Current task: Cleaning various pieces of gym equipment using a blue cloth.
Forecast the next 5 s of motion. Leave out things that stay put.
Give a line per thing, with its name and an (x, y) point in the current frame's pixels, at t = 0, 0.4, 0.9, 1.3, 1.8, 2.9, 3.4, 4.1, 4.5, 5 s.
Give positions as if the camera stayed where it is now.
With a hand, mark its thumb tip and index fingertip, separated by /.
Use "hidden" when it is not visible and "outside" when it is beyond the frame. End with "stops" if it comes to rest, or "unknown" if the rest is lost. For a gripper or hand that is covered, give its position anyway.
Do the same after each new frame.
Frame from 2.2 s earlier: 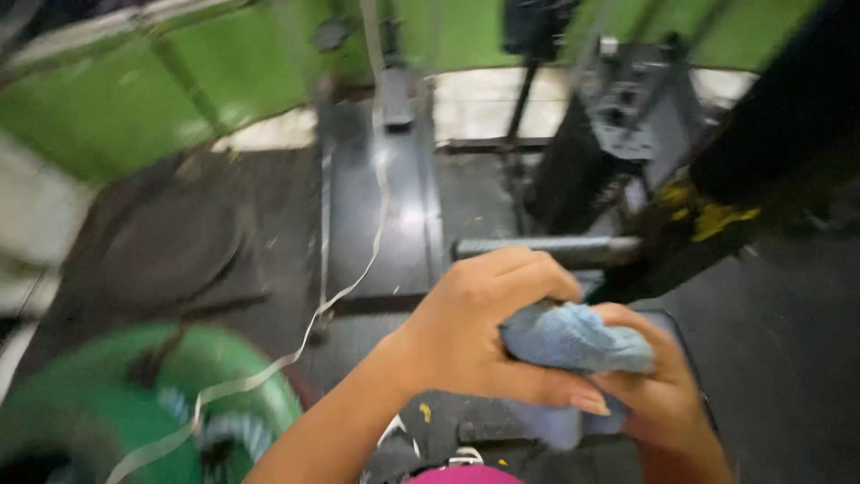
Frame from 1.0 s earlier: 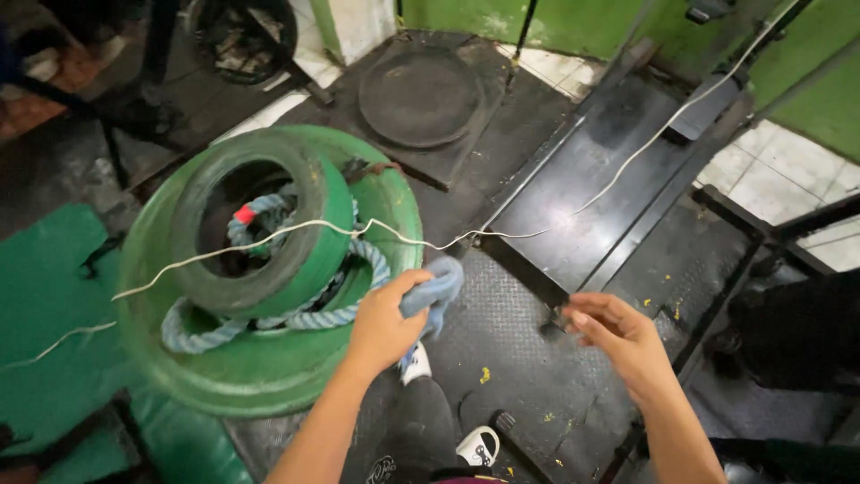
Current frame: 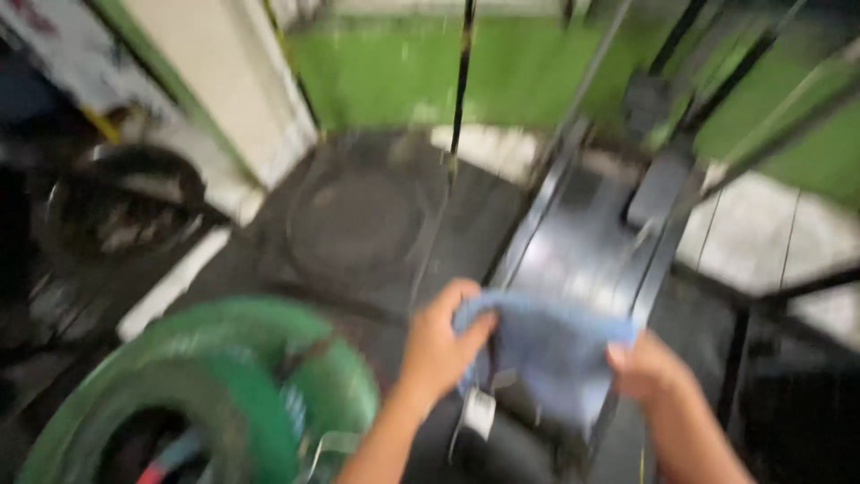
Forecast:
blue cloth: (551, 350) (575, 324) (549, 165) (572, 55) outside outside (562, 13) outside outside outside
left hand: (497, 327)/(483, 306) (547, 269)/(536, 260) (530, 78)/(523, 75) outside outside outside outside outside outside outside
right hand: (614, 351)/(585, 331) (589, 287)/(561, 294) (608, 147)/(542, 149) (609, 35)/(585, 52) outside outside (565, 50)/(567, 40) outside outside outside

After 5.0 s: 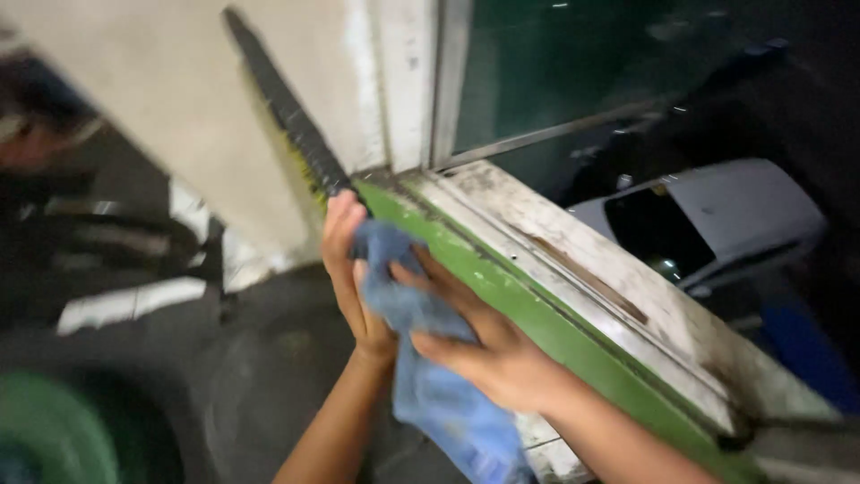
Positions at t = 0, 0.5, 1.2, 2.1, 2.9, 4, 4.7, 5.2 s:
blue cloth: (433, 352) (340, 198) (216, 196) (205, 111) (309, 153) (266, 175) (206, 242) outside
left hand: (369, 256)/(364, 207) (299, 231)/(287, 197) (255, 360)/(225, 315) (284, 146)/(173, 114) (271, 132)/(249, 141) (263, 125)/(256, 142) (355, 415)/(256, 382) outside
right hand: (416, 348)/(399, 274) (331, 205)/(316, 145) (217, 206)/(181, 165) (240, 150)/(201, 116) (301, 134)/(287, 139) (318, 175)/(309, 180) (254, 306)/(206, 295) outside

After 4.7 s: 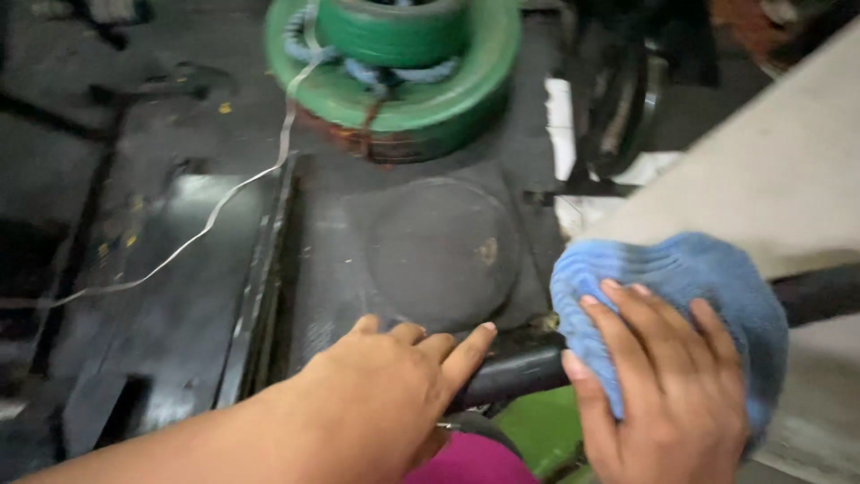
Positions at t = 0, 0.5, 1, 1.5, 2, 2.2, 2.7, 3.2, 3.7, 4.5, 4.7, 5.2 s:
blue cloth: (672, 312) (394, 329) (359, 340) (373, 315) (386, 311) (365, 323) (425, 338) (455, 326) (435, 307) outside outside outside
left hand: (435, 445)/(483, 327) (270, 370)/(285, 331) (311, 385)/(306, 318) (362, 391)/(332, 325) (368, 366)/(373, 271) (380, 375)/(364, 278) (428, 373)/(417, 317) (457, 362)/(430, 316) (441, 372)/(421, 289) (225, 466)/(195, 434) outside outside
right hand: (576, 353)/(595, 303) (285, 406)/(290, 325) (347, 462)/(305, 348) (365, 381)/(331, 337) (364, 424)/(305, 355) (331, 367)/(318, 289) (432, 392)/(429, 387) (465, 381)/(471, 348) (470, 392)/(463, 341) outside/(88, 470) outside outside

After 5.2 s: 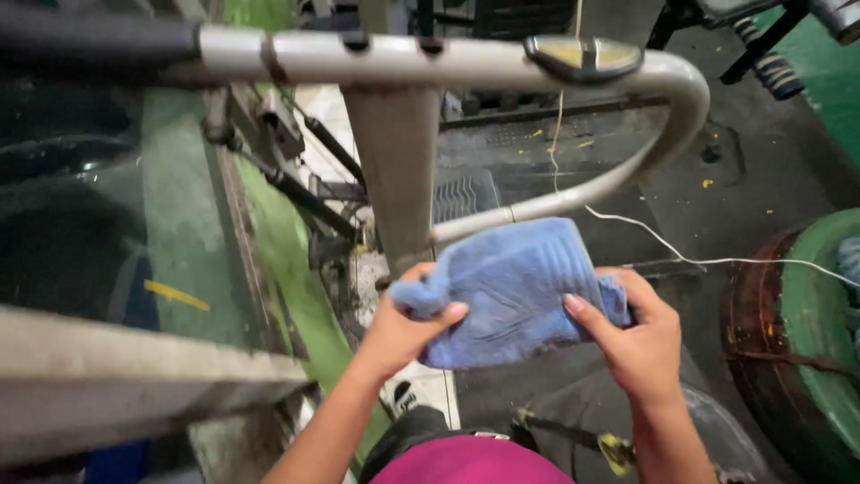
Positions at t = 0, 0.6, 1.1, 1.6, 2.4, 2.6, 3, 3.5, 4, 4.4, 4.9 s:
blue cloth: (511, 293) (539, 248) (646, 192) (752, 210) (746, 95) (635, 87) (502, 89) (378, 113) (252, 112) (200, 92) (544, 79)
left hand: (463, 310)/(453, 273) (491, 322)/(457, 262) (622, 260)/(612, 201) (727, 209)/(715, 151) (681, 217)/(707, 189) (599, 157)/(575, 78) (468, 139)/(405, 67) (172, 181)/(98, 116) (114, 221)/(65, 152) (95, 233)/(56, 164) (411, 169)/(351, 95)
right hand: (571, 302)/(586, 284) (506, 289)/(504, 236) (615, 231)/(607, 201) (721, 187)/(768, 158) (742, 141)/(768, 78) (599, 146)/(636, 65) (469, 151)/(466, 79) (317, 176)/(285, 75) (222, 164)/(137, 83) (104, 130)/(3, 22) (558, 139)/(547, 50)

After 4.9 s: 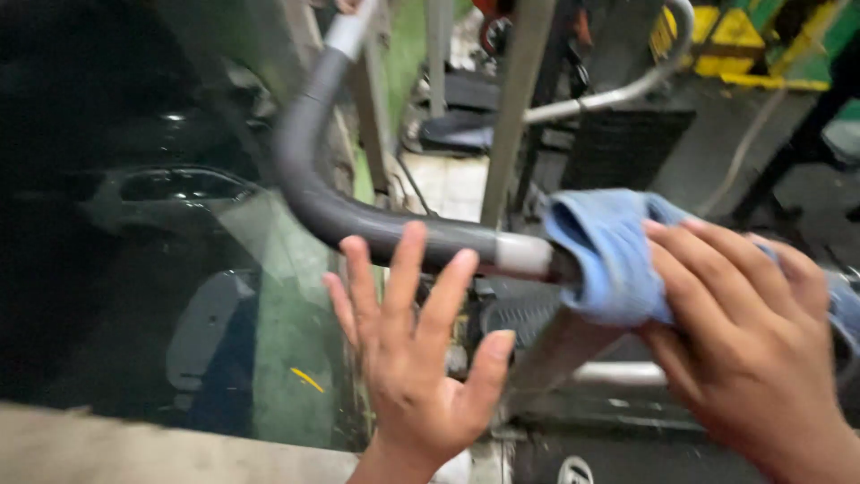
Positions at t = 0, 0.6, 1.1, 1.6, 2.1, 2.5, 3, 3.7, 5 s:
blue cloth: (645, 262) (835, 356) (780, 320) (801, 330) (727, 376) (665, 306) (659, 251) (647, 331) (578, 366)
left hand: (503, 332)/(463, 258) outside (838, 314)/(807, 325) outside/(822, 305) (812, 344)/(801, 377) (759, 345)/(645, 343) (701, 405)/(636, 368) (794, 436)/(659, 384) (680, 423)/(594, 390)
right hand: (652, 318)/(652, 241) outside (828, 368)/(784, 321) outside/(776, 353) (753, 396)/(731, 384) (715, 353)/(666, 294) (675, 293)/(652, 285) (683, 335)/(666, 315) (603, 386)/(577, 388)

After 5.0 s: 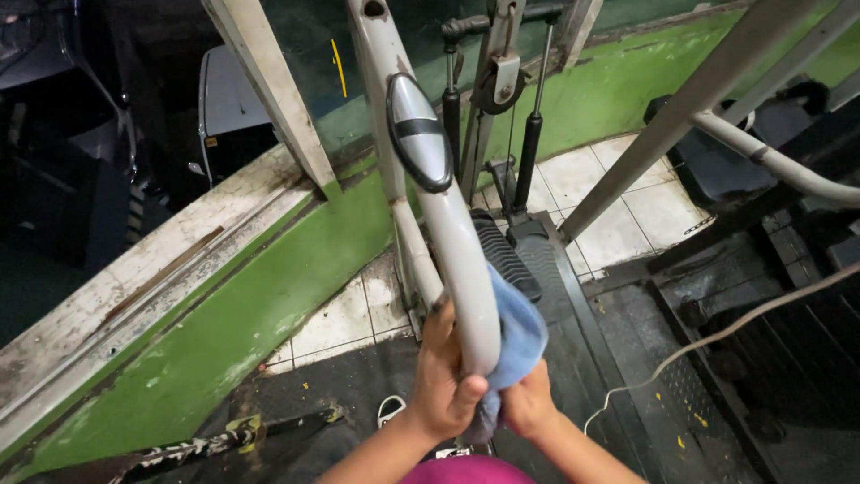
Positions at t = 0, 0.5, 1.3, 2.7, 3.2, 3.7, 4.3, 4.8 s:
blue cloth: (513, 336) (381, 258) (396, 305) (397, 241) (346, 239) (383, 87) (408, 107) (399, 216)
left hand: (479, 384)/(474, 302) (370, 246)/(378, 219) (384, 323)/(386, 300) (414, 256)/(417, 262) (333, 239)/(332, 220) (406, 135)/(413, 122) (420, 185)/(420, 154) (415, 229)/(415, 233)
right hand: (505, 364)/(493, 346) (412, 297)/(409, 266) (419, 325)/(414, 307) (412, 274)/(401, 233) (417, 267)/(410, 239) (406, 163)/(389, 111) (373, 154)/(360, 104) (417, 236)/(401, 222)

